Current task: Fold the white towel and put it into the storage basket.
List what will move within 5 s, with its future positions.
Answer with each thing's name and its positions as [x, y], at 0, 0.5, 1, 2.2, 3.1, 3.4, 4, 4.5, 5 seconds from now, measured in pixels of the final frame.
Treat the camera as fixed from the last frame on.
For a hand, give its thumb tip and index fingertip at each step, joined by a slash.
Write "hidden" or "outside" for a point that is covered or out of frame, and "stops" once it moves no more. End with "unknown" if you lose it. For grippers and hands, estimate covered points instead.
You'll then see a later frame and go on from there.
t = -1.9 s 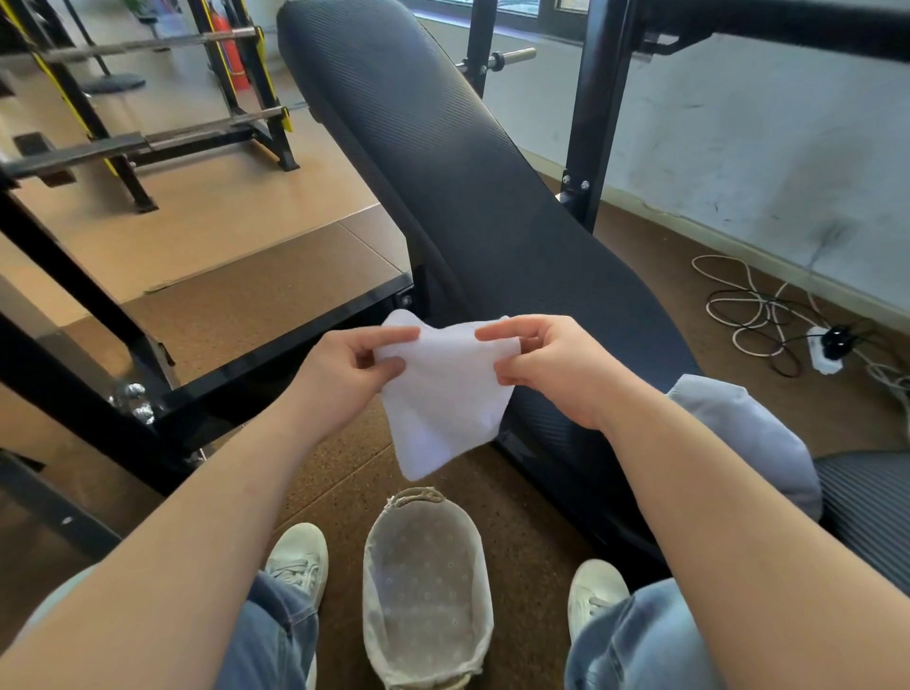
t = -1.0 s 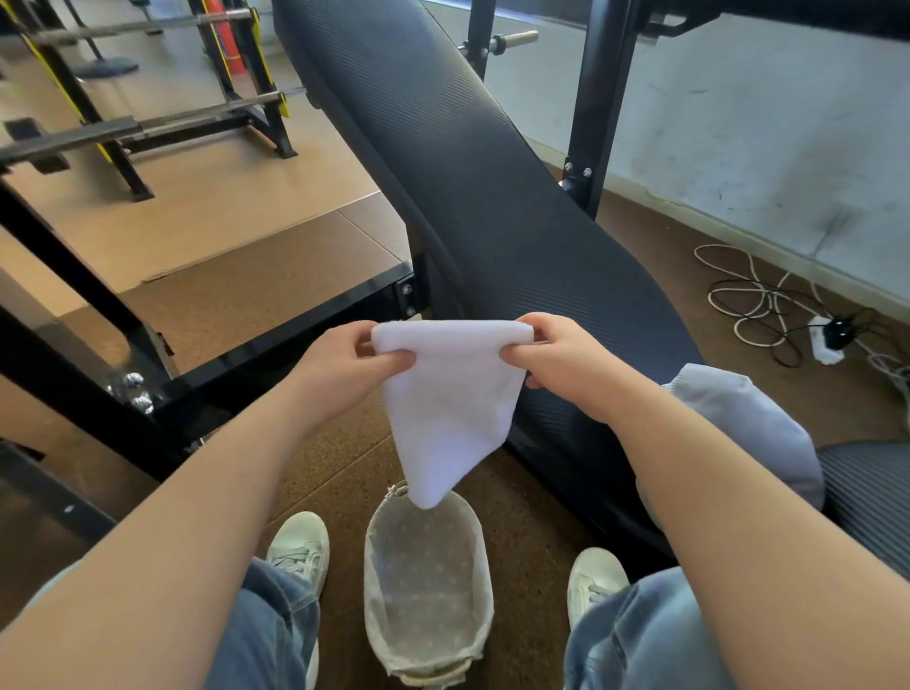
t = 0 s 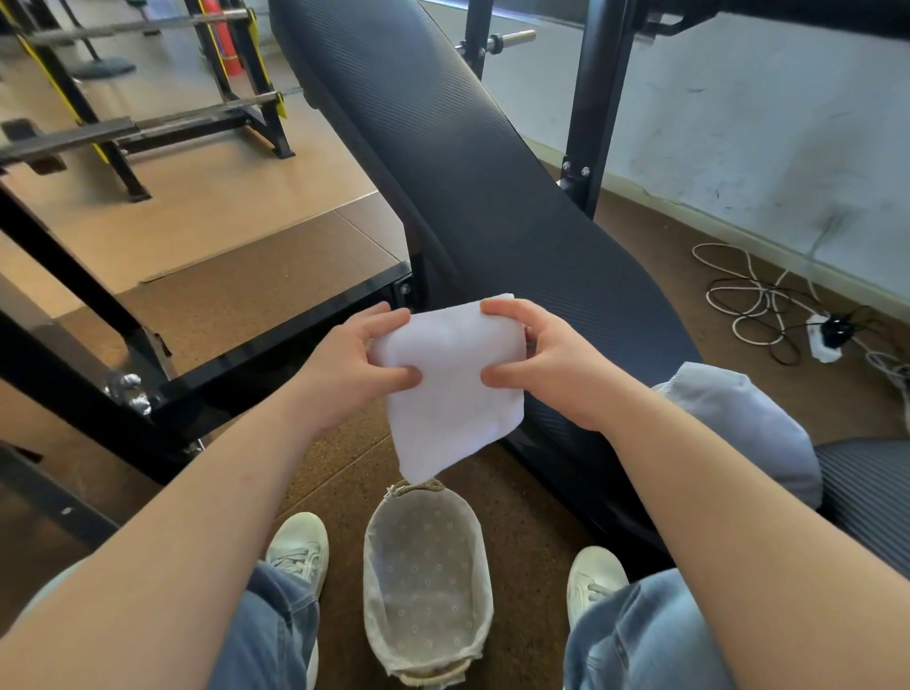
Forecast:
white towel: [451, 384] [447, 380] [441, 375] [453, 374] [455, 351] [454, 352] [473, 348] [476, 350] [465, 358]
left hand: [423, 374]/[412, 311] [396, 375]/[414, 303] [398, 363]/[411, 295] [413, 350]/[412, 310] [439, 378]/[422, 299] [381, 345]/[421, 302] [422, 352]/[422, 293] [420, 343]/[421, 296] [421, 372]/[418, 301]
right hand: [479, 377]/[475, 306] [485, 373]/[478, 288] [485, 371]/[476, 296] [508, 352]/[497, 328] [486, 386]/[480, 289] [488, 383]/[487, 287] [509, 382]/[497, 289] [526, 378]/[502, 291] [498, 389]/[488, 282]

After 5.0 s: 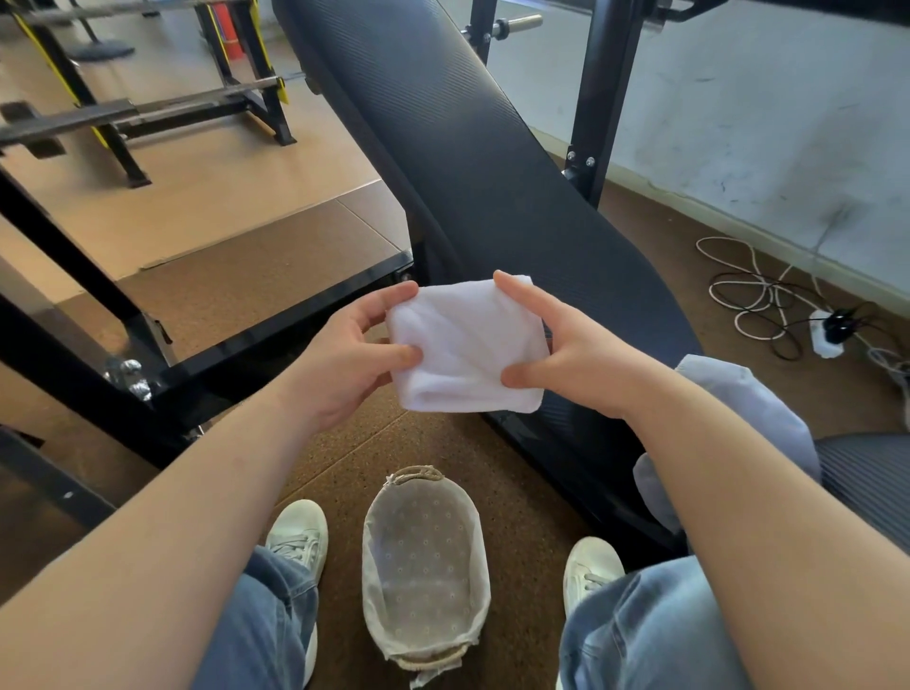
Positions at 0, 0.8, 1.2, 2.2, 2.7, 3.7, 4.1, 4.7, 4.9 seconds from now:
white towel: [466, 347] [460, 353] [461, 350] [440, 442] [434, 544] [428, 620] [427, 623] [423, 635] [420, 635]
left hand: [422, 360]/[420, 288] [427, 393]/[417, 301] [427, 370]/[420, 311] [404, 424]/[381, 440] [412, 528]/[396, 528] [413, 599]/[422, 583] [409, 621]/[419, 578] [406, 634]/[412, 618] [408, 630]/[405, 628]
right hand: [500, 379]/[491, 270] [496, 385]/[489, 292] [495, 378]/[489, 315] [470, 416]/[478, 399] [453, 529]/[459, 518] [433, 610]/[438, 593] [440, 623]/[437, 589] [440, 629]/[440, 612] [441, 638]/[437, 617]

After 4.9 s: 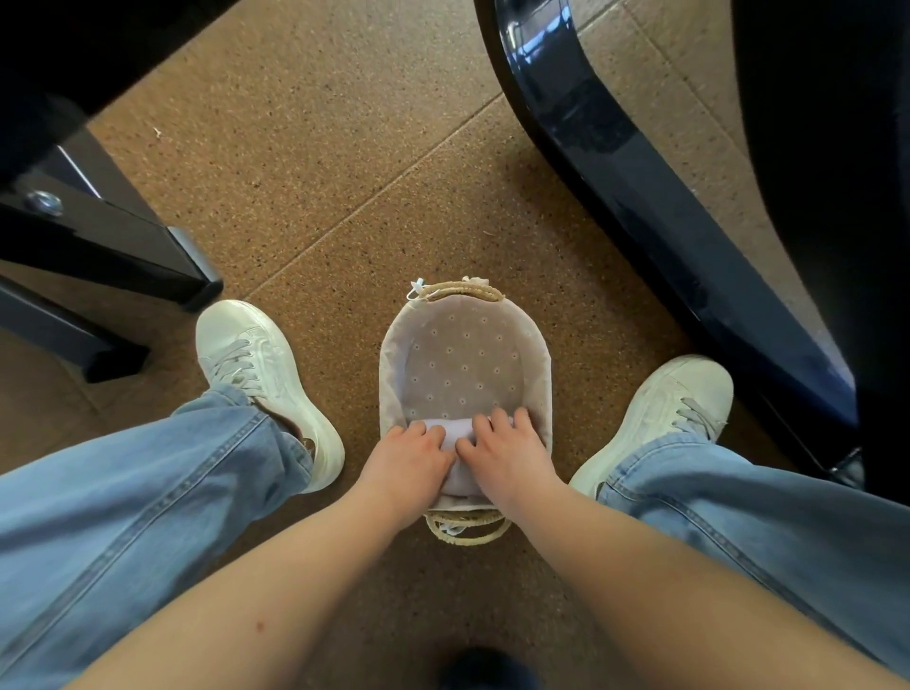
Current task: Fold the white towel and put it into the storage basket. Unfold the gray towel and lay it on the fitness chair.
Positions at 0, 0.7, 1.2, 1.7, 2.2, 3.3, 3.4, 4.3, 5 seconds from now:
gray towel: outside outside outside outside outside outside outside [899, 204] [909, 130]
left hand: [442, 462]/[438, 453] [429, 483]/[434, 459] [450, 461]/[483, 388] [699, 490]/[801, 363] outside unknown
right hand: [484, 471]/[478, 446] [487, 496]/[487, 471] [532, 450]/[517, 361] [830, 490]/[901, 316] unknown

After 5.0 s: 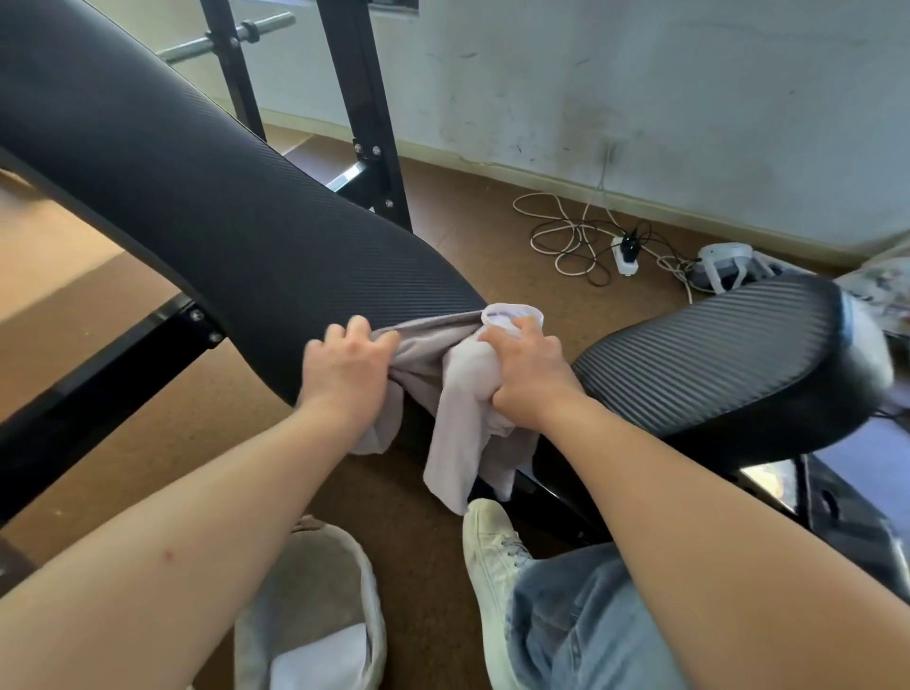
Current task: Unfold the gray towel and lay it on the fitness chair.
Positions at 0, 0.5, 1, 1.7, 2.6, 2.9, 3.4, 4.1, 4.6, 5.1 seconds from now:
gray towel: [412, 373] [355, 390] [390, 395] [402, 372] [308, 436] [300, 438] [250, 424] [236, 425] [225, 444] [201, 387]
second white towel: [472, 405] [450, 406] [493, 409] [512, 403] [527, 378] stops
left hand: [376, 357]/[388, 337] [397, 377]/[411, 317] [435, 401]/[416, 374] [379, 346]/[374, 308] [249, 392]/[244, 353] [189, 461]/[174, 432] outside/[24, 426] outside outside outside
right hand: [505, 384]/[481, 338] [468, 397]/[451, 343] [495, 419]/[472, 348] [487, 377]/[499, 349] [321, 315]/[302, 321] [290, 386]/[261, 383] [371, 259]/[337, 261] [473, 265]/[425, 280] [496, 273]/[443, 286] [417, 261]/[409, 277]

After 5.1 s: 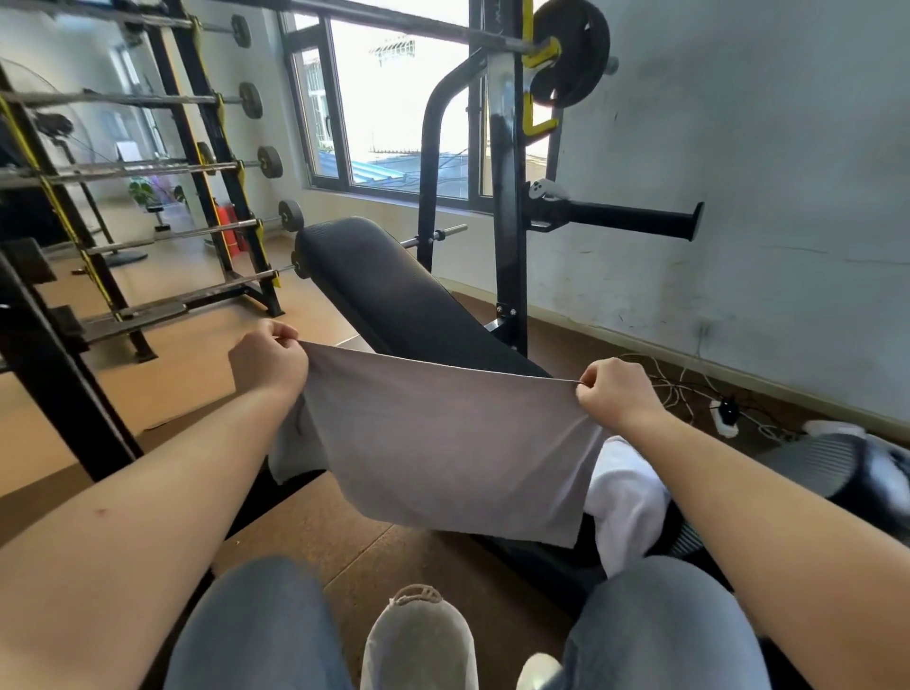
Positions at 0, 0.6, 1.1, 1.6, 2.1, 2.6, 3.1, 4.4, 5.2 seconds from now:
gray towel: [444, 441] [454, 397] [456, 391] [452, 379] [448, 363] [448, 360] stops
left hand: [283, 340]/[289, 334] [361, 294]/[361, 293] [394, 286]/[394, 286] [424, 300]/[401, 275] [443, 293]/[420, 264] [438, 300]/[428, 283] [436, 329]/[419, 298] [509, 429]/[511, 417] [532, 460]/[522, 459]
right hand: [585, 388]/[578, 396] [551, 370]/[554, 369] [534, 373]/[551, 372] [510, 364]/[525, 344] [503, 368]/[529, 356] [488, 374]/[511, 352] [474, 395]/[506, 376] [558, 415]/[573, 403] [568, 418]/[577, 415]

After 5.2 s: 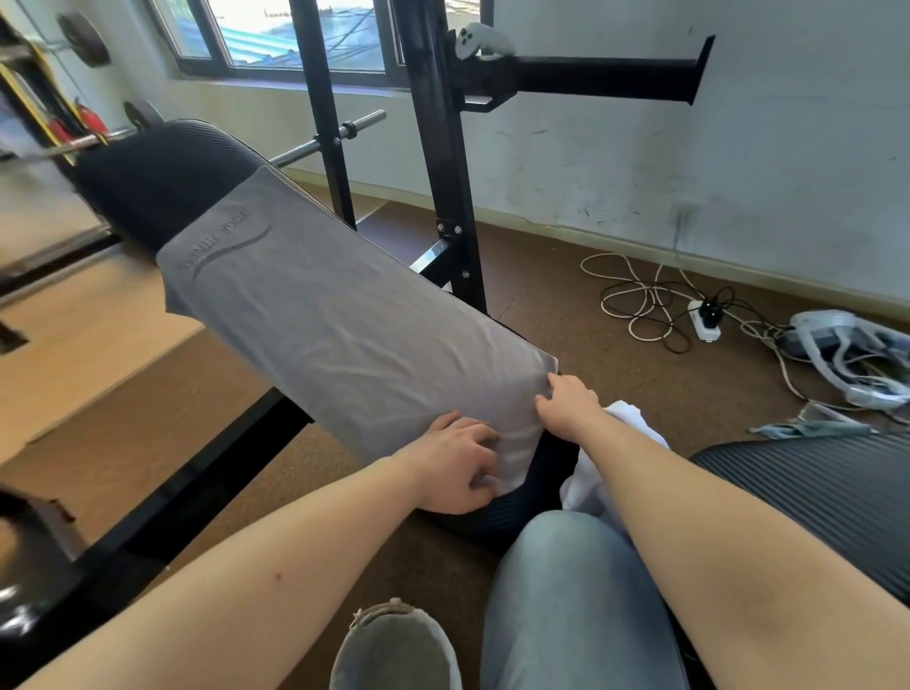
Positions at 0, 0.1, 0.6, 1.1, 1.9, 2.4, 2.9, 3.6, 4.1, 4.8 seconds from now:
gray towel: [363, 334] [363, 333] [338, 323] [316, 313] [288, 302] [268, 294] [286, 302] [269, 305] [210, 299] [173, 367]
left hand: [497, 484]/[484, 477] [495, 474]/[479, 474] [392, 368]/[394, 378] [247, 309]/[259, 330] [129, 273]/[149, 297] [116, 288]/[111, 298] [161, 298]/[183, 301] [117, 298]/[118, 292] [4, 248]/[9, 245] outside
right hand: [540, 394]/[551, 381] [544, 387]/[550, 381] [516, 340]/[505, 327] [438, 234]/[425, 228] [304, 156]/[289, 156] [270, 135]/[261, 142] [262, 179]/[253, 177] [273, 168]/[251, 169] [290, 146]/[279, 143] [344, 189]/[333, 189]

